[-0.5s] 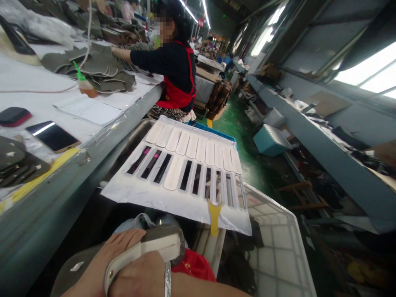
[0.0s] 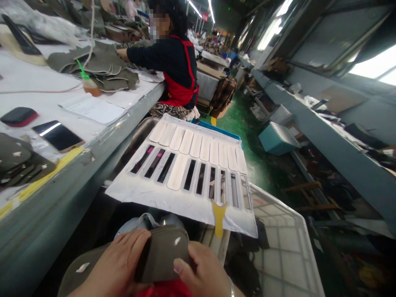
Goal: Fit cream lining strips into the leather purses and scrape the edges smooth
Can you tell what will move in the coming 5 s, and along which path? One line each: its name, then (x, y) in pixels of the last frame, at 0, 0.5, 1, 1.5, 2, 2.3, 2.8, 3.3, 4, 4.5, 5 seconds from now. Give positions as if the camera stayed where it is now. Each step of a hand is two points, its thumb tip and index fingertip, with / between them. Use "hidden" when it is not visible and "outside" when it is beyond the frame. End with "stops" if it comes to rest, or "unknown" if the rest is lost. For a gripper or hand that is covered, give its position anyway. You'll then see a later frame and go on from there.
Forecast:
stack of olive leather purse pieces: (133, 260) (135, 256) (126, 265) (127, 269) (134, 256) (136, 251) (135, 255) (138, 256) (144, 236) (143, 253) (143, 261)
left hand: (149, 278)/(152, 238) (154, 272)/(153, 235) (167, 271)/(167, 234) (172, 262)/(175, 237) (175, 258)/(179, 231) (174, 259)/(179, 232) (178, 261)/(181, 230) (179, 258)/(182, 232) (175, 239)/(179, 225) (160, 245)/(161, 229) (163, 241)/(168, 238)
right hand: (177, 262)/(185, 269) (184, 243)/(191, 253) (186, 244)/(190, 255) (188, 246)/(190, 256) (189, 245)/(192, 255) (190, 245)/(193, 254) (187, 246)/(193, 255) (186, 250)/(192, 257) (186, 242)/(192, 251) (188, 244)/(187, 230) (184, 243)/(181, 231)

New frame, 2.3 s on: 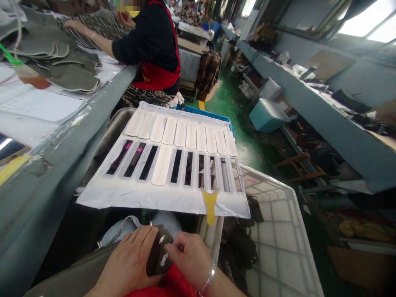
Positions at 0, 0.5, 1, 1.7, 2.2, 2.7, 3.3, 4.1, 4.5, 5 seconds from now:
stack of olive leather purse pieces: (102, 268) (98, 274) (101, 276) (112, 249) (112, 268) (110, 279) (102, 290) (89, 294) outside (96, 291)
left hand: (155, 264)/(159, 233) (159, 265)/(160, 231) (159, 262)/(161, 233) (152, 243)/(157, 227) (134, 253)/(136, 234) (133, 251)/(142, 245) (121, 258)/(135, 248) outside/(66, 270) outside/(39, 271) outside/(30, 272)
right hand: (170, 247)/(174, 256) (166, 249)/(174, 257) (165, 253)/(173, 259) (167, 244)/(174, 252) (167, 246)/(167, 230) (162, 247)/(160, 233) (142, 254)/(146, 241) (130, 284)/(142, 237) outside/(84, 265) outside/(85, 262)

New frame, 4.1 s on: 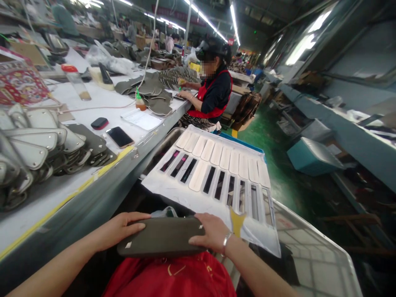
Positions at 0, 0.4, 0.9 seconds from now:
left hand: (145, 224)/(152, 216) (136, 235)/(141, 210) (139, 232)/(138, 209)
right hand: (186, 242)/(191, 218) (147, 248)/(158, 219) (146, 224)/(157, 218)

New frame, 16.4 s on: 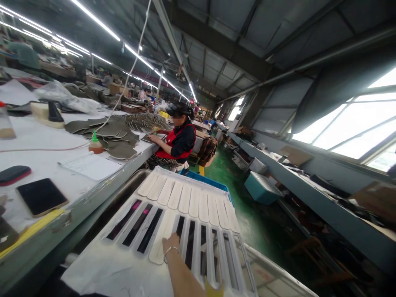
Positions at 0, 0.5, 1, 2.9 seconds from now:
cream lining strip with olive fabric: (163, 235) (159, 234) (174, 209) outside

